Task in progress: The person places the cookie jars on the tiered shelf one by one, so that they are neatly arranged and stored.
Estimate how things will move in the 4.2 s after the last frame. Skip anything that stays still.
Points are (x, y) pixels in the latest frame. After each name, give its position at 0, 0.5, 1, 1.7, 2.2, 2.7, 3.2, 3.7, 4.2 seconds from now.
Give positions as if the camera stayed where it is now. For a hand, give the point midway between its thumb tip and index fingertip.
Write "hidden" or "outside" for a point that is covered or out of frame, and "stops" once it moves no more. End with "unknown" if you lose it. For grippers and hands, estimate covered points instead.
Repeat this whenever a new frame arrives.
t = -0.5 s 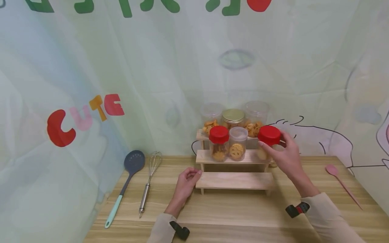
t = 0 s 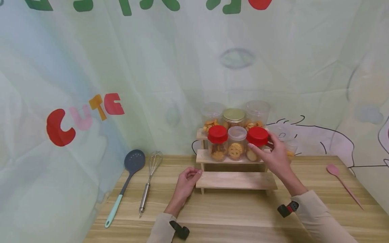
small clear cookie jar: (291, 151) (291, 151) (291, 151) (291, 151) (289, 151) (290, 152) (294, 159) (290, 158) (266, 167)
right hand: (247, 137) (246, 142) (246, 143) (281, 146) (284, 146) (281, 146) (285, 153) (282, 156) (258, 161)

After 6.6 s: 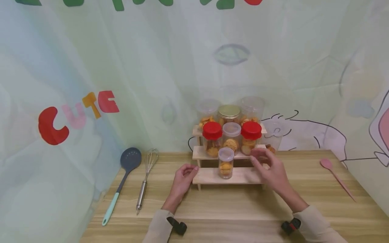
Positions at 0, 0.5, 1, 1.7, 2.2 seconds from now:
tall clear cookie jar: (272, 140) (272, 140) (274, 142) (279, 147) (286, 154)
right hand: (243, 154) (272, 142) (266, 136) (271, 141) (278, 148)

